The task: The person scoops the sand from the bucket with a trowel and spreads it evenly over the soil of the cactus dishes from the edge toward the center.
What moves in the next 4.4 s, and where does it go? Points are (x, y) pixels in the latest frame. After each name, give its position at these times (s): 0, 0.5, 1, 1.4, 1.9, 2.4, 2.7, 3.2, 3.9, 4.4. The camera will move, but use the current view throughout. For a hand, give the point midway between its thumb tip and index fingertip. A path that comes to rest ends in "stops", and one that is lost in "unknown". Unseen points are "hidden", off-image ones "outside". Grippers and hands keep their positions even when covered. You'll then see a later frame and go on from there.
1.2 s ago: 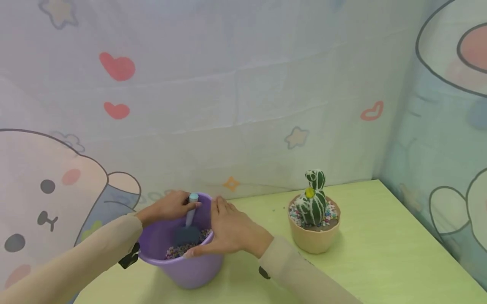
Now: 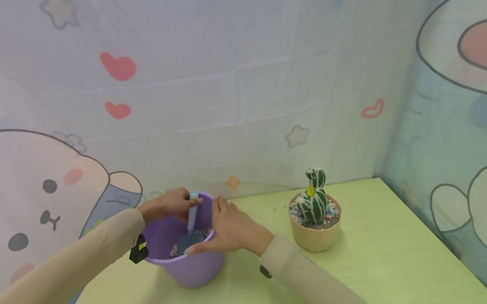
light blue plastic trowel: (191, 230) (193, 229) (187, 228) (181, 227) (180, 224) (176, 220) (170, 218) (167, 212) (169, 205) (183, 195)
left hand: (200, 204) (201, 203) (192, 200) (181, 199) (176, 197) (168, 193) (159, 193) (148, 190) (148, 183) (164, 176)

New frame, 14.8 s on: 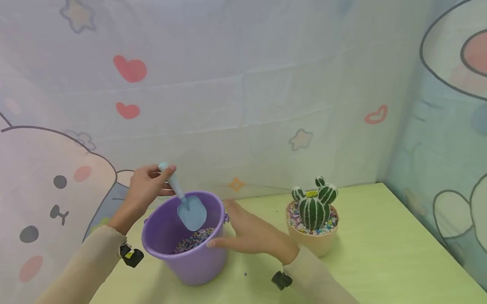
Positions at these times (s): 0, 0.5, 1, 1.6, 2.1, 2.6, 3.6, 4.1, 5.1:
light blue plastic trowel: (183, 198) (184, 209) (190, 211) (195, 215) (193, 217) (193, 216) (200, 220) (201, 220) (194, 221)
left hand: (178, 167) (187, 178) (195, 186) (194, 196) (190, 197) (190, 195) (199, 198) (202, 199) (193, 195)

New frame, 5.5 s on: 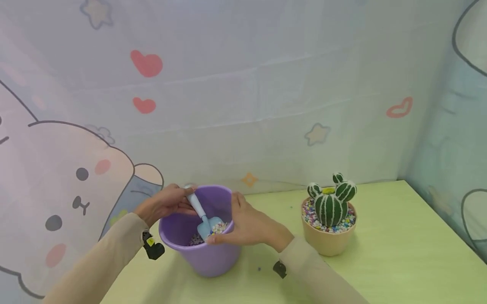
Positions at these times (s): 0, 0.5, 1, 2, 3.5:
light blue plastic trowel: (203, 216) (203, 213) (197, 205) (190, 198) (222, 188)
left hand: (200, 192) (192, 188) (180, 184) (172, 180) (203, 167)
right hand: (221, 210) (222, 209) (222, 209) (222, 209) (266, 203)

